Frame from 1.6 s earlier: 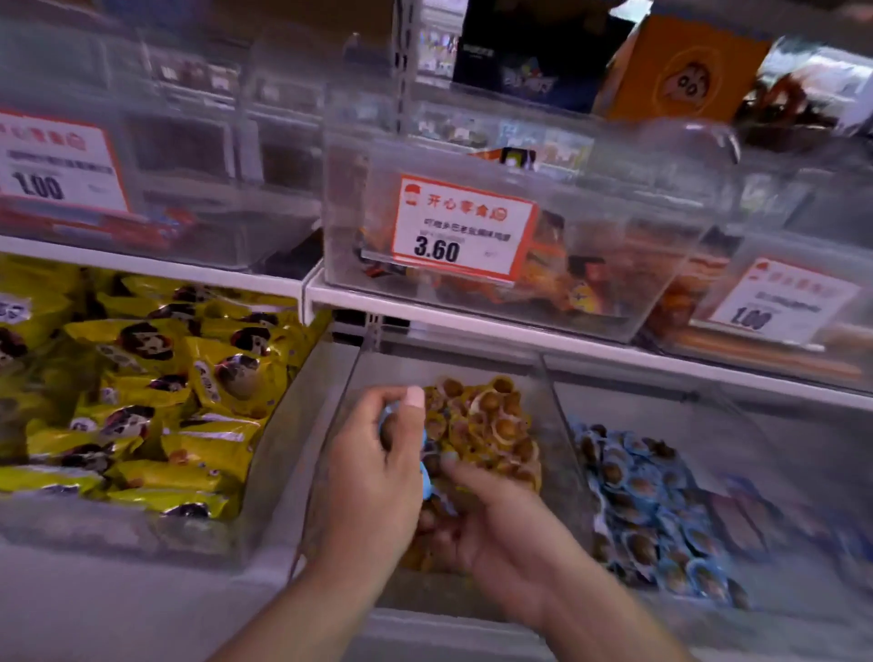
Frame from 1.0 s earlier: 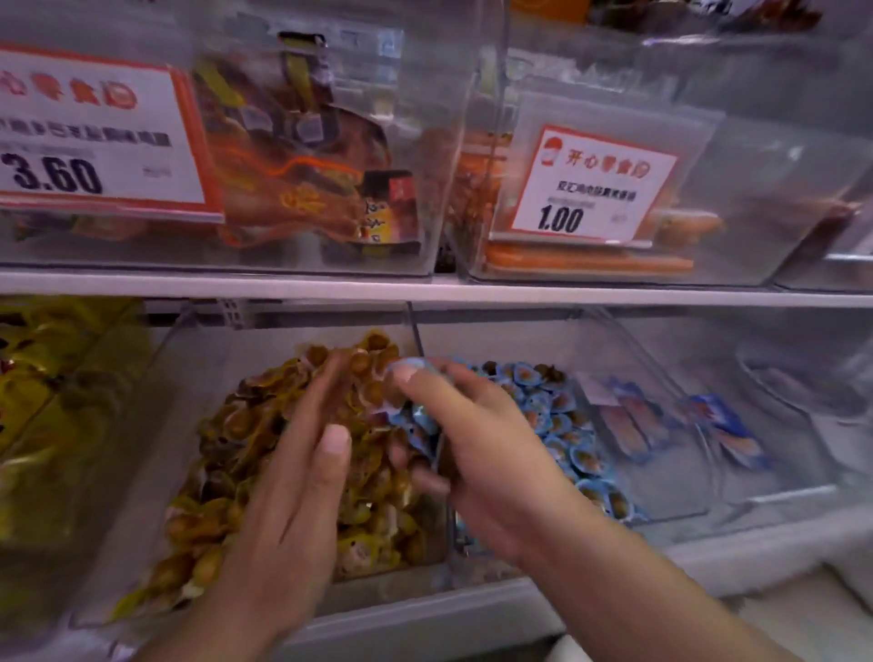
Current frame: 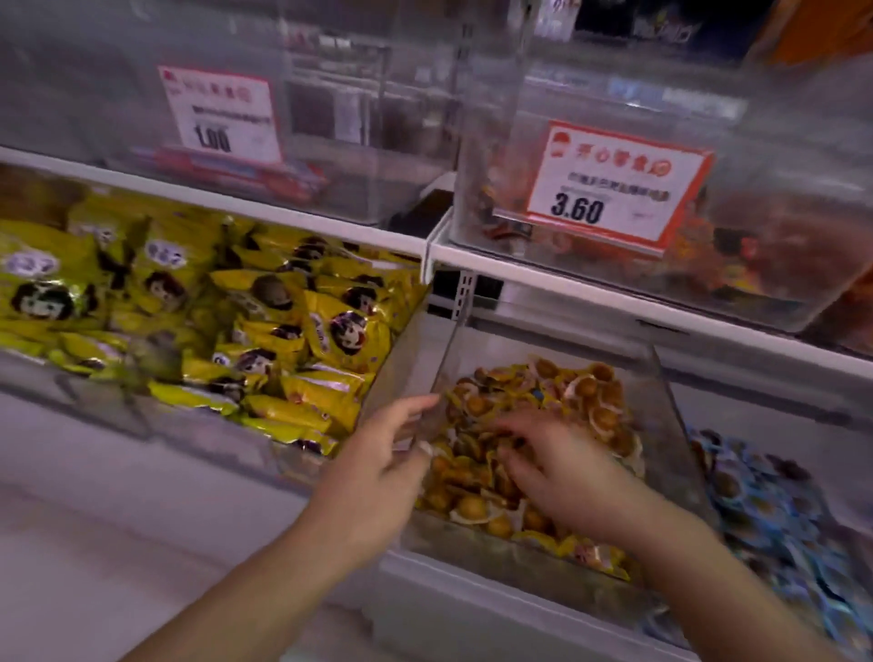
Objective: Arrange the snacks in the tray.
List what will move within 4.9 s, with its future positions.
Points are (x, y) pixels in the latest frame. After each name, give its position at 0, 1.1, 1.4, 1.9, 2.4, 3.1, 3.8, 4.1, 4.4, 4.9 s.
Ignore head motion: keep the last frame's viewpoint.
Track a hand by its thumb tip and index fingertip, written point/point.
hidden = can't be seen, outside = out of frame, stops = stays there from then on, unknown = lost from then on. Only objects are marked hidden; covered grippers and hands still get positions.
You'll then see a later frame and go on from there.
handful of yellow snack cups: hidden hidden (500, 391) (537, 429) (585, 441) hidden hidden hidden hidden hidden
blue snack cup: hidden hidden hidden (556, 468) (526, 462) (426, 412) (415, 418) (440, 428) (490, 427) (556, 427)
blue snack cup: hidden hidden hidden hidden hidden hidden hidden hidden (549, 419) (588, 428)
left hand: (424, 440)/(451, 399) (419, 430)/(440, 393) (422, 396)/(451, 381) (555, 453)/(545, 419) (540, 445)/(542, 415) (455, 413)/(468, 370) (440, 410)/(455, 377) (466, 422)/(486, 392) (494, 455)/(510, 405) (556, 433)/(550, 423)
right hand: (496, 446)/(474, 420) (442, 423)/(459, 413) (484, 375)/(481, 365) (553, 444)/(543, 413) (575, 418)/(567, 398) (503, 430)/(504, 424) (475, 455)/(482, 426) (483, 416)/(489, 401) (553, 408)/(540, 408) (582, 419)/(559, 410)

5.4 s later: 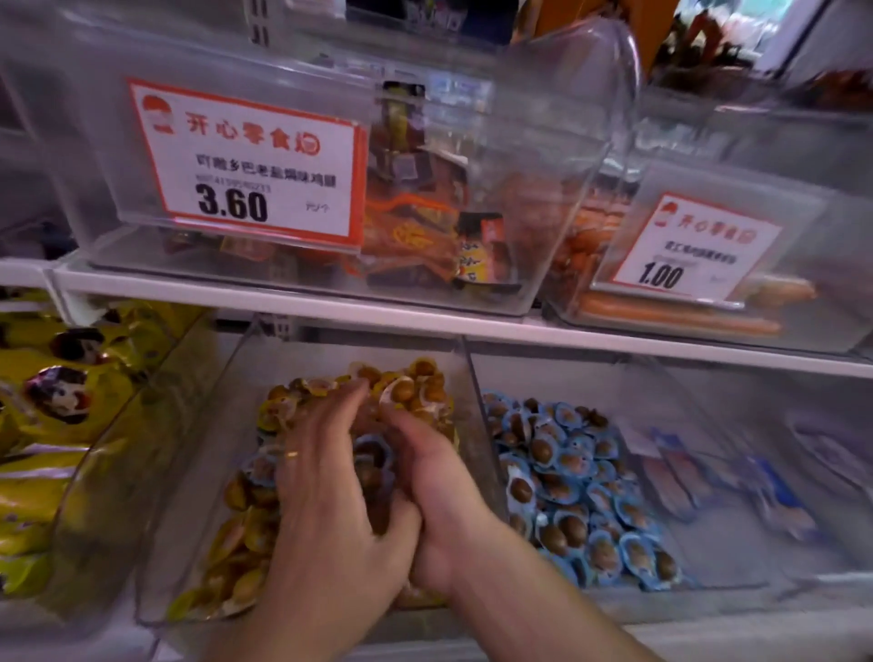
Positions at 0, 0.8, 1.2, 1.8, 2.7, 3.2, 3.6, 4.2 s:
bunch of blue snack cups: hidden hidden hidden hidden (378, 455) (339, 461) (321, 450) (448, 413)
left hand: (389, 493)/(364, 378) (306, 498)/(332, 457) (323, 497)/(332, 469) (304, 506)/(319, 470) (360, 479)/(349, 432) (342, 454)/(329, 433) (338, 453)/(333, 425) (308, 447)/(326, 417)
right hand: (371, 406)/(325, 421) (622, 393)/(607, 390) (405, 423)/(376, 406) (349, 460)/(372, 397) (375, 428)/(357, 426) (346, 449)/(352, 419) (335, 417)/(303, 437) (436, 367)/(433, 389)

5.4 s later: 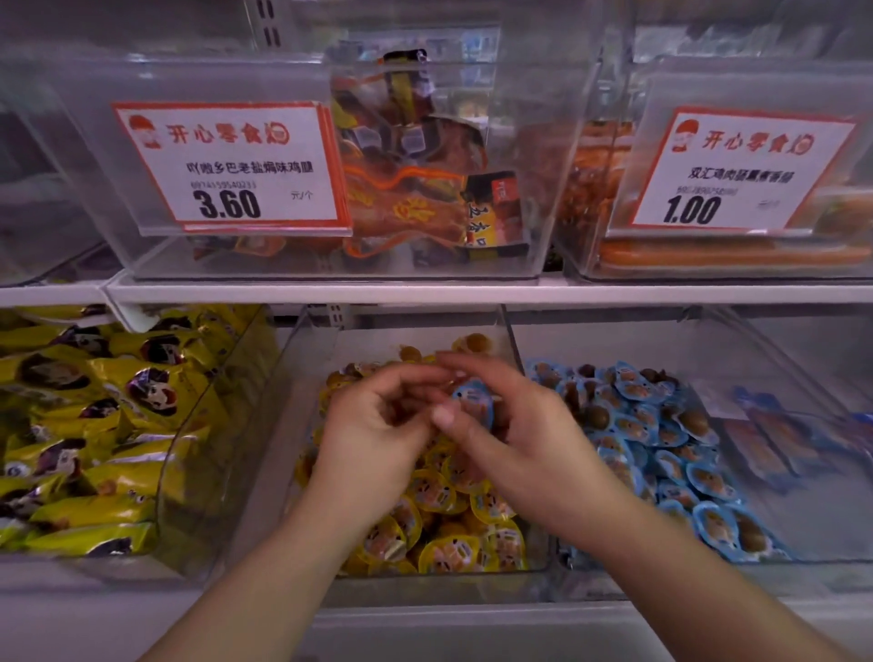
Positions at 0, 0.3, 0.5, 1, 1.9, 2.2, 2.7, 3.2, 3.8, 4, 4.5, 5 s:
blue snack cup: (471, 404) (523, 384) (517, 392) (493, 401) hidden hidden (428, 414) (574, 366) hidden hidden hidden hidden
yellow snack cup: hidden hidden hidden hidden (356, 397) (396, 403) hidden hidden hidden hidden hidden hidden
bunch of blue snack cups: hidden hidden hidden hidden hidden hidden hidden hidden hidden hidden (362, 400) (319, 411)
left hand: (449, 403)/(455, 374) (432, 460)/(461, 428) (399, 489)/(438, 426) (439, 494)/(453, 429) (394, 413)/(400, 384) (379, 420)/(340, 364) (387, 399)/(374, 361) (436, 401)/(450, 382) (467, 420)/(493, 389) (456, 457)/(468, 421) (392, 397)/(385, 382) (319, 395)/(344, 405)
right hand: (437, 404)/(437, 351) (511, 371)/(492, 349) (504, 383)/(488, 360) (481, 389)/(462, 369) (383, 370)/(379, 369) (416, 363)/(404, 366) (415, 384)/(403, 397) (550, 357)/(555, 344) (517, 450)/(511, 397) (520, 453)/(513, 397) (519, 422)/(513, 380) (397, 425)/(377, 418)

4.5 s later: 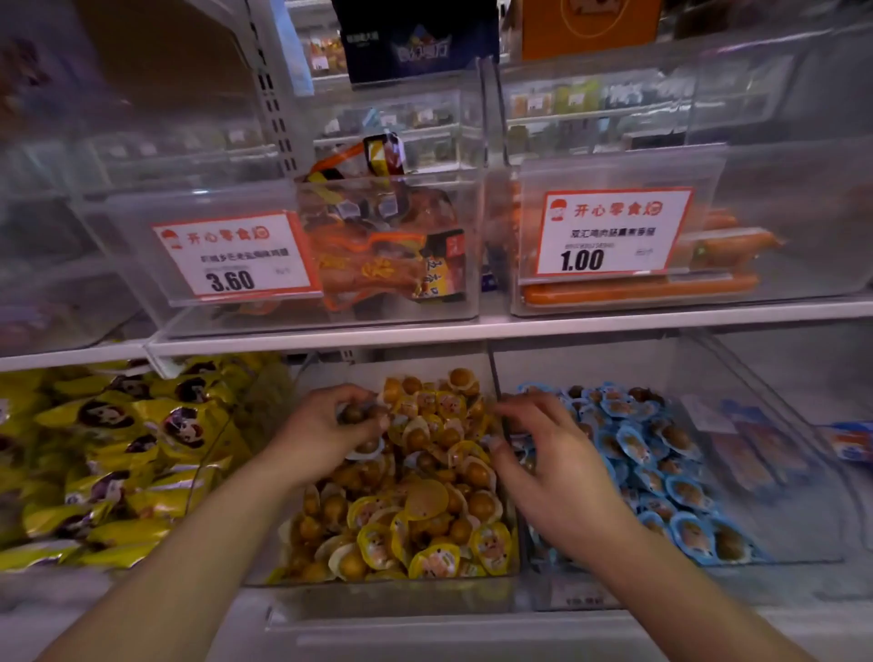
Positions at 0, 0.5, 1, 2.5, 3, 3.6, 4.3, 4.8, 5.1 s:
bunch of blue snack cups: (360, 427) (320, 439) (370, 443) hidden hidden hidden hidden hidden hidden
bunch of blue snack cups: hidden hidden hidden hidden hidden hidden hidden (358, 455) (377, 464)
left hand: (387, 424)/(380, 410) (320, 424)/(341, 432) (345, 416)/(364, 406) (419, 486)/(418, 438) (499, 497)/(499, 424) (437, 442)/(418, 434) (462, 471)/(466, 452) (357, 433)/(368, 411) (370, 445)/(382, 406)
right hand: (492, 441)/(487, 404) (389, 448)/(373, 443) (374, 401)/(358, 405) (469, 429)/(472, 403) (483, 424)/(469, 415) (487, 419)/(472, 413) (488, 417)/(471, 419) (418, 427)/(407, 402) (380, 418)/(349, 427)

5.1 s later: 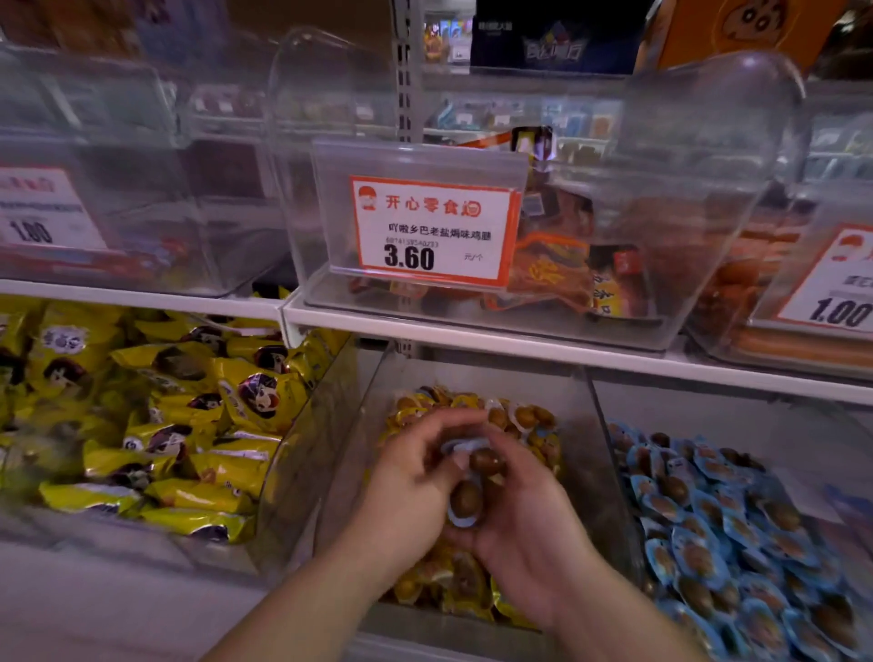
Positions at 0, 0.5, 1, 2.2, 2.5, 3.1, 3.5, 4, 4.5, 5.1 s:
bunch of blue snack cups: (471, 480) (488, 473) hidden hidden hidden hidden hidden hidden hidden hidden
blue snack cup: hidden hidden hidden (532, 431) hidden hidden hidden (451, 464) (474, 480) (525, 468)
blue snack cup: hidden hidden hidden (553, 428) (553, 428) hidden hidden hidden (402, 445) hidden
left hand: (461, 457)/(487, 419) (417, 480)/(464, 422) (568, 589)/(559, 524) (504, 489)/(490, 482) (556, 447)/(531, 413) (564, 442)/(547, 438) (557, 469)/(564, 442) (439, 444)/(455, 434) (413, 440)/(427, 427) (515, 473)/(536, 431)
right hand: (482, 431)/(443, 433) (480, 443)/(466, 442) (771, 479)/(752, 489) (599, 482)/(576, 433) (599, 477)/(573, 432) (606, 483)/(576, 430) (599, 480)/(576, 431) (574, 471)/(557, 430) (471, 484)/(468, 460) (530, 428)/(476, 434)

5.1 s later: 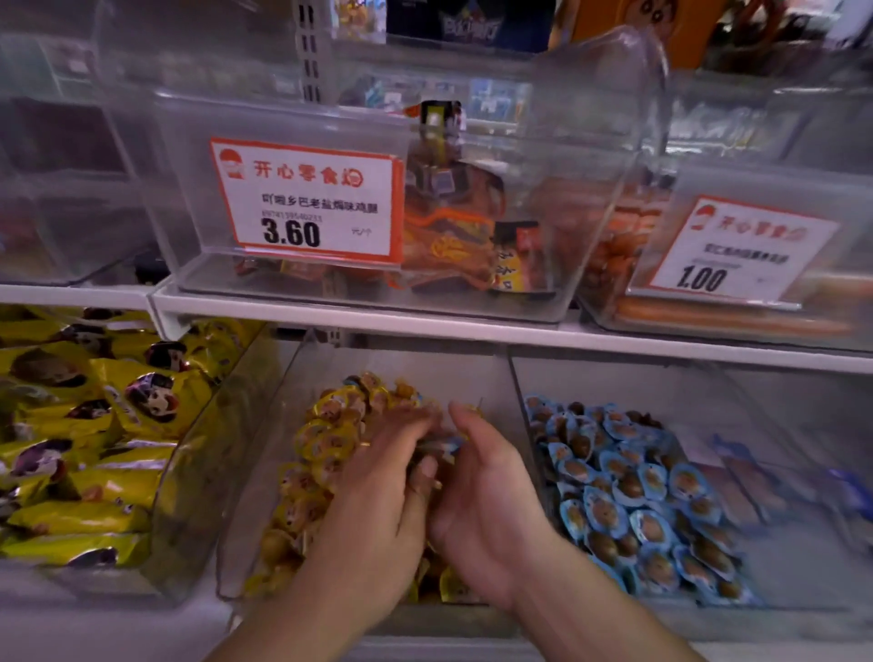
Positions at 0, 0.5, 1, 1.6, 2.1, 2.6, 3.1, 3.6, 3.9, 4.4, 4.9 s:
blue snack cup: (443, 448) (641, 403) hidden hidden hidden hidden hidden hidden hidden hidden hidden
left hand: (432, 454)/(451, 410) (472, 465)/(491, 438) (495, 503)/(503, 469) (470, 457)/(467, 441) (422, 408)/(433, 404) (430, 442)/(405, 417) (482, 453)/(453, 429) (444, 470)/(450, 454) (454, 432)/(454, 413) (428, 412)/(426, 403) (317, 455)/(359, 429)
right hand: (445, 408)/(395, 418) (639, 389)/(622, 383) (539, 432)/(538, 391) (512, 436)/(494, 406) (506, 436)/(495, 404) (511, 439)/(493, 406) (516, 439)/(492, 402) (517, 440)/(492, 405) (517, 439)/(492, 404) (512, 442)/(500, 408) (397, 526)/(389, 485)

